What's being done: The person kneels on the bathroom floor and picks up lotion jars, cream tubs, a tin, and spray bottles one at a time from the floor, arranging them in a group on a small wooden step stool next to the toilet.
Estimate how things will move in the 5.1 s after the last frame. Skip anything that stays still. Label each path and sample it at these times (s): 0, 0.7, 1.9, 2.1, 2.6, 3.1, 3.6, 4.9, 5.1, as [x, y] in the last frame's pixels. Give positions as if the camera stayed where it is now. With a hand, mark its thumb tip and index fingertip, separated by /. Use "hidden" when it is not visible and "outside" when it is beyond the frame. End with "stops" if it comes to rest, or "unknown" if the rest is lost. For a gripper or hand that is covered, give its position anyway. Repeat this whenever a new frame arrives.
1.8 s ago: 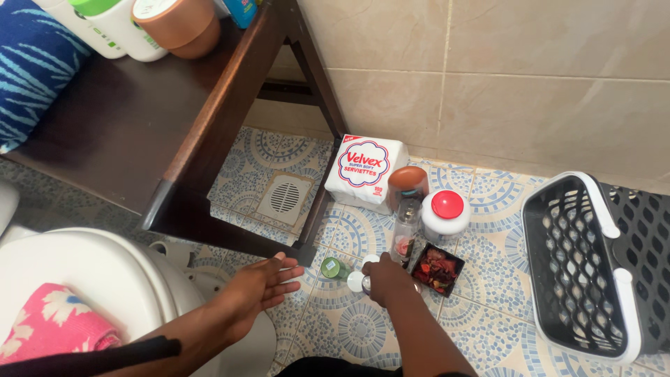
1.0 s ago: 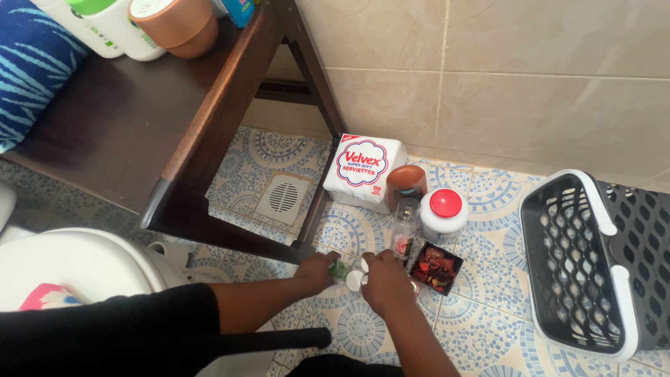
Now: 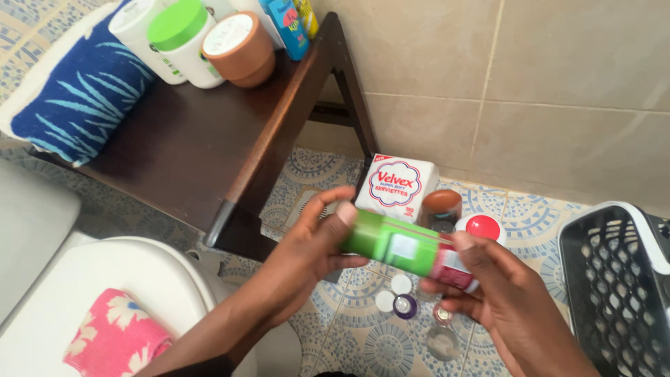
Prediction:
green olive oil spray can: [408, 249] [412, 243] [412, 234] [411, 235] [379, 180] [249, 53] [246, 44] [265, 35] [261, 35]
brown cream jar with white label: [240, 49] [240, 49] [240, 49] [240, 49] [240, 49] hidden hidden [243, 65] [243, 63]
left hand: [341, 211]/[354, 198] [368, 249]/[367, 184] [372, 238]/[372, 168] [373, 241]/[373, 170] [350, 187]/[329, 130] [248, 58]/[229, 10] [260, 56]/[221, 16] [246, 84]/[248, 50] [246, 79]/[244, 46]
right hand: [468, 242]/[445, 244] [491, 235]/[435, 252] [483, 237]/[447, 222] [483, 242]/[450, 227] [436, 214]/[423, 175] [279, 121]/[302, 84] [256, 104]/[273, 58] [272, 91]/[290, 43] [270, 92]/[290, 45]

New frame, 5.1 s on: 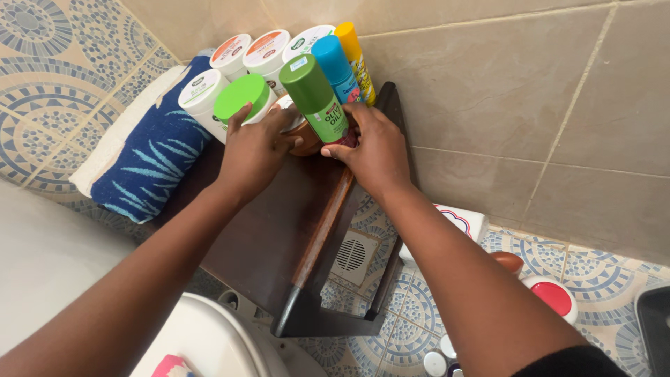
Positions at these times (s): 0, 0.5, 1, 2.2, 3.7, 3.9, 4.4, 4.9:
left hand: [299, 140]/[299, 110] [292, 138]/[293, 112] [288, 139]/[287, 121] [311, 85]/[300, 73] [314, 151]/[289, 94] [272, 133]/[250, 99] [196, 157]/[168, 104] [180, 147]/[178, 109]

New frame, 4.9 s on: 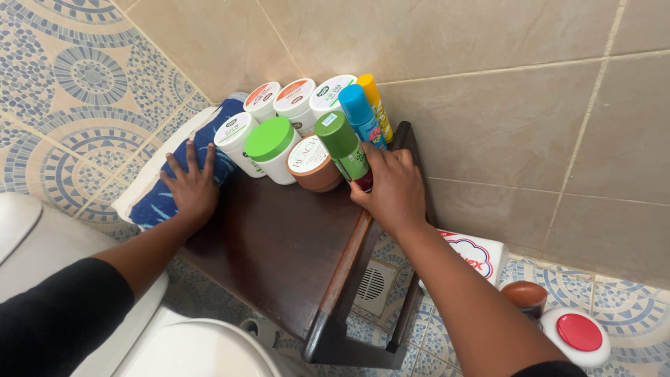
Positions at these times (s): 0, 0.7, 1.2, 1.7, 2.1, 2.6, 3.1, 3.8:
green olive oil spray can: [344, 150] [343, 148] [343, 150] [343, 147] [343, 147] [344, 146] [345, 144] [338, 134]
left hand: [209, 180]/[211, 145] [247, 158]/[235, 118] [254, 164]/[243, 110] [274, 168]/[268, 121] [308, 173]/[312, 137] [332, 148]/[328, 107] [334, 148]/[331, 102] [293, 179]/[340, 166]
right hand: [353, 188]/[365, 145] [353, 187]/[365, 145] [353, 188]/[365, 144] [353, 186]/[365, 142] [353, 185]/[364, 141] [351, 185]/[366, 154] [348, 184]/[370, 155] [455, 109]/[364, 146]

